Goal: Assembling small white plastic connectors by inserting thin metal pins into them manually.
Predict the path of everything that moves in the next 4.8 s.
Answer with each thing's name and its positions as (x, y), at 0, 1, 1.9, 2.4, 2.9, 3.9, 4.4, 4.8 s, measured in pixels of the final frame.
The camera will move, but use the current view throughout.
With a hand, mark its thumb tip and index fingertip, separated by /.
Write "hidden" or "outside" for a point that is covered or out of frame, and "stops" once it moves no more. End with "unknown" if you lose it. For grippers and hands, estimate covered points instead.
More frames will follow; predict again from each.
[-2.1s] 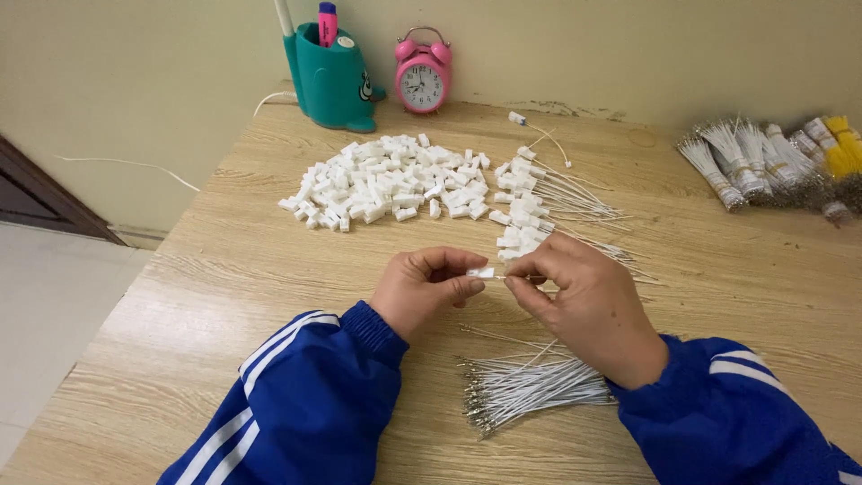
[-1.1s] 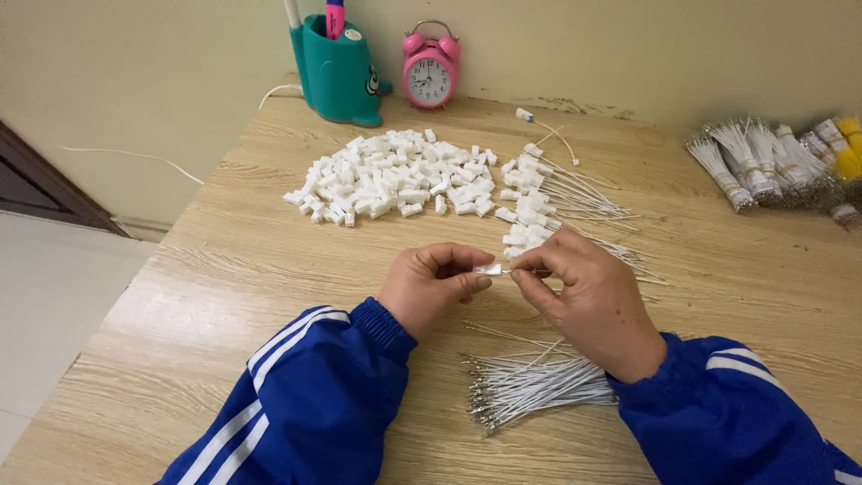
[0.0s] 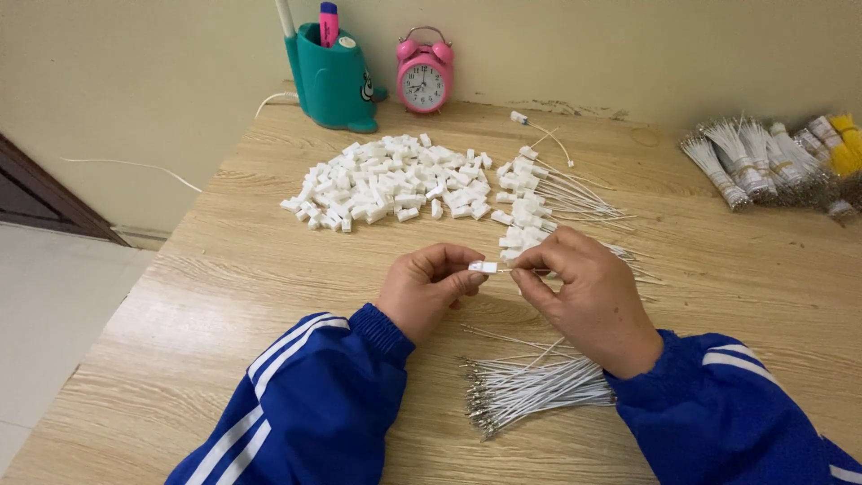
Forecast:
small white plastic connector: (483, 267) (486, 270) (541, 253) hidden hidden hidden hidden hidden
thin white wire with metal pin: (525, 271) (524, 275) (585, 255) hidden hidden hidden hidden hidden
small white plastic connector: hidden hidden hidden hidden hidden (469, 244) (486, 250) (487, 253)
thin white wire with metal pin: (515, 339) (515, 339) (515, 339) (496, 335) (498, 339) (552, 265) stops
left hand: (483, 276)/(479, 259) (485, 277)/(481, 263) (455, 240)/(449, 216) (456, 246)/(455, 237) (457, 255)/(458, 252) (471, 253)/(473, 230) (492, 262)/(489, 242) (494, 260)/(491, 243)
right hand: (517, 270)/(519, 273) (508, 273)/(511, 278) (555, 254)/(559, 243) (497, 332)/(504, 328) (498, 338)/(509, 338) (525, 258)/(521, 253) stops

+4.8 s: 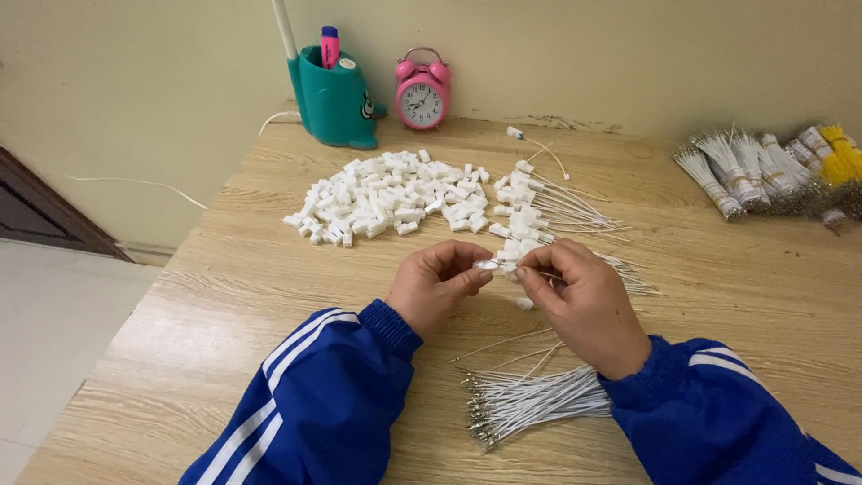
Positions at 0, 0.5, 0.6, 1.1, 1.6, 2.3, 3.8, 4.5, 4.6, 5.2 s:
small white plastic connector: (485, 265) (480, 262) (479, 261) (482, 266) (485, 269) (491, 274) (518, 255) (543, 251) (541, 252) hidden
thin white wire with metal pin: (547, 273) (548, 274) (547, 274) (542, 276) (537, 277) (535, 281) (560, 266) (583, 260) (581, 259) hidden
left hand: (492, 273)/(489, 256) (485, 270)/(483, 252) (484, 269)/(481, 249) (487, 275)/(485, 255) (486, 277)/(485, 256) (494, 281)/(493, 262) (460, 268)/(465, 235) (431, 259)/(433, 245) (437, 262)/(445, 252) (445, 263)/(439, 251)
right hand: (524, 268)/(524, 268) (525, 268)/(526, 270) (523, 270)/(527, 271) (522, 273)/(524, 274) (517, 273)/(521, 277) (515, 279)/(519, 279) (541, 265)/(541, 257) (555, 258)/(562, 250) (552, 257)/(559, 249) (485, 349)/(490, 339)

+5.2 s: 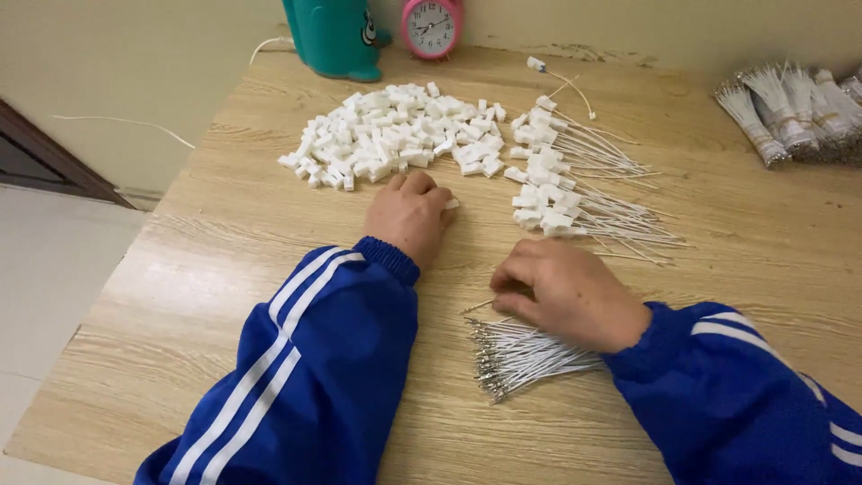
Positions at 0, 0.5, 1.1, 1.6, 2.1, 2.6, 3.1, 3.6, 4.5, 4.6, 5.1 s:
small white plastic connector: (451, 203) (466, 189) (491, 196) (497, 203) (495, 202) (496, 206) (503, 213) (509, 217) (513, 206) (542, 193) (560, 193)
thin white wire with metal pin: (504, 296) (520, 250) (566, 212) (570, 213) (570, 211) (568, 213) (562, 219) (561, 223) (571, 219) (595, 209) (606, 200)
left hand: (453, 210)/(446, 197) (467, 195)/(464, 179) (485, 203)/(487, 183) (486, 208)/(493, 191) (486, 204)/(494, 191) (485, 207)/(494, 195) (489, 211)/(497, 199) (498, 216)/(504, 204) (481, 201)/(484, 184) (443, 186)/(444, 164) (400, 187)/(400, 166)
right hand: (495, 300)/(500, 290) (515, 254)/(523, 252) (548, 212)/(545, 204) (548, 211)/(549, 207) (551, 207)/(552, 209) (547, 208)/(550, 212) (537, 216)/(538, 217) (535, 221)/(539, 221) (547, 213)/(545, 210) (569, 204)/(567, 197) (580, 202)/(586, 186)

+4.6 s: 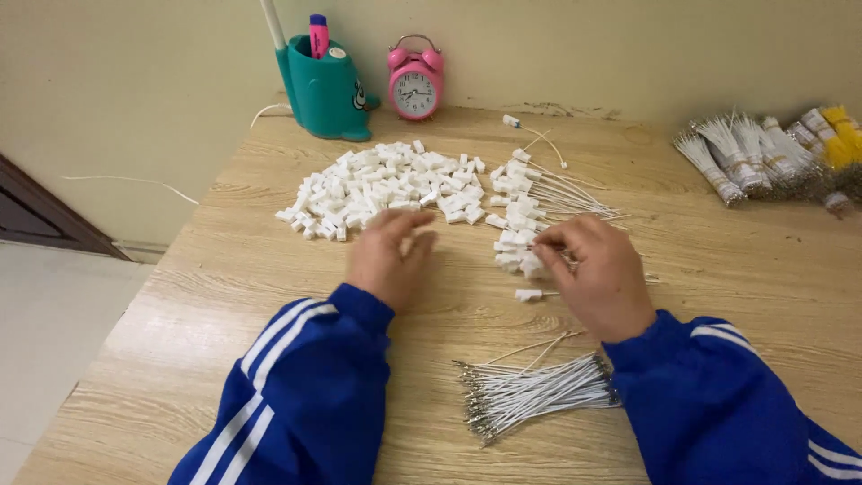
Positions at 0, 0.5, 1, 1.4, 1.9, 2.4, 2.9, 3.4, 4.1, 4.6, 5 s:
small white plastic connector: (520, 240) (538, 238) hidden hidden hidden hidden hidden hidden hidden hidden hidden
small white plastic connector: hidden hidden hidden hidden hidden hidden (426, 233) (479, 252) (494, 263) (489, 260) (486, 257)
thin white wire with metal pin: (525, 348) (525, 348) (509, 356) (514, 358) (511, 359) (505, 303) (537, 269) (540, 263) (552, 262) stops
left hand: (431, 235)/(430, 215) (391, 237)/(390, 217) (396, 234)/(390, 204) (390, 241)/(391, 226) (383, 243)/(389, 232) (390, 242)/(387, 235) (441, 245)/(438, 211) (491, 268)/(481, 233) (493, 265)/(492, 252) (482, 261)/(487, 248) (476, 258)/(486, 247)
right hand: (545, 249)/(542, 243) (556, 246)/(561, 231) (512, 359)/(514, 357) (509, 356)/(519, 354) (507, 358)/(517, 354) (499, 306)/(493, 302) (523, 271)/(518, 263) (523, 263)/(521, 257) (528, 257)/(528, 261) stops

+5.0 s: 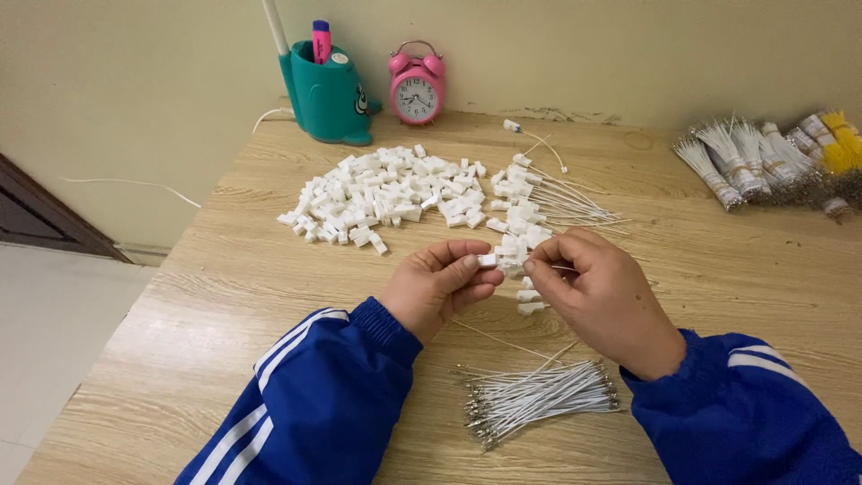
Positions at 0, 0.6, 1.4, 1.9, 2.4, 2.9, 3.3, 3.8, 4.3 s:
small white plastic connector: (486, 260) (489, 265) (493, 269) (489, 269) (490, 268) (496, 273) (500, 274) (505, 264) (541, 243)
thin white wire with metal pin: (554, 265) (551, 267) (552, 270) (550, 270) (551, 271) (547, 277) (548, 278) (556, 268) (587, 247)
left hand: (477, 261)/(487, 250) (481, 265)/(489, 254) (483, 270)/(489, 254) (482, 270)/(488, 252) (481, 269)/(485, 251) (487, 275)/(489, 253) (488, 275)/(490, 256) (478, 264)/(477, 238) (385, 251)/(380, 242)
right hand: (530, 262)/(532, 265) (529, 264)/(534, 267) (526, 269)/(533, 272) (523, 269)/(530, 273) (525, 270)/(534, 273) (521, 275)/(526, 278) (523, 273)/(523, 276) (533, 266)/(532, 265) (561, 245)/(564, 241)

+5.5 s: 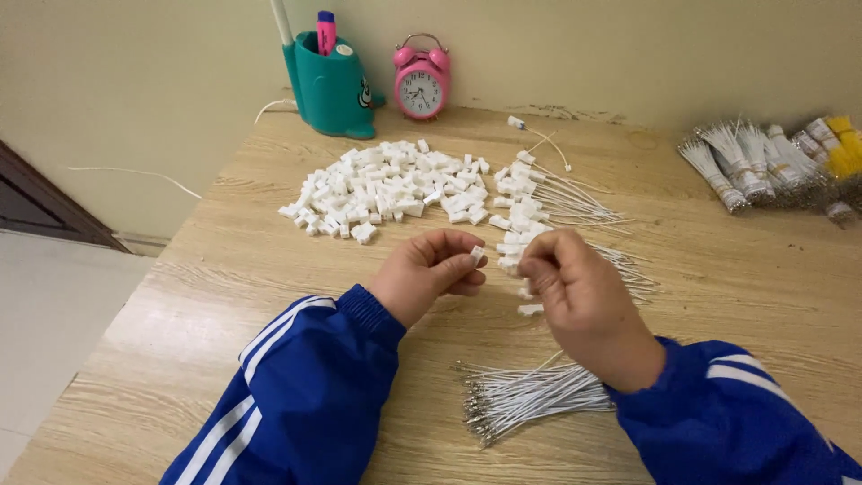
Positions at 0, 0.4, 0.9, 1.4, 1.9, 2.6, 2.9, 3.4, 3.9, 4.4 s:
small white plastic connector: (477, 253) (483, 260) (483, 259) (480, 258) (485, 261) (491, 268) (492, 268) (495, 271) (543, 237) hidden
thin white wire with metal pin: (528, 279) (537, 266) (542, 265) (546, 265) (541, 269) (537, 272) (536, 274) (534, 276) (589, 244) hidden
left hand: (472, 261)/(477, 247) (478, 269)/(486, 250) (478, 266)/(484, 247) (475, 264)/(483, 249) (476, 267)/(488, 253) (482, 271)/(494, 258) (485, 272)/(495, 259) (488, 274)/(496, 259) (382, 234)/(374, 218) (374, 236)/(373, 227)
right hand: (528, 259)/(526, 262) (522, 262)/(518, 256) (527, 264)/(525, 260) (525, 262)/(532, 262) (519, 264)/(527, 269) (517, 266)/(525, 272) (513, 269)/(521, 274) (513, 271)/(518, 273) (570, 240)/(569, 234) (525, 313)/(528, 301)

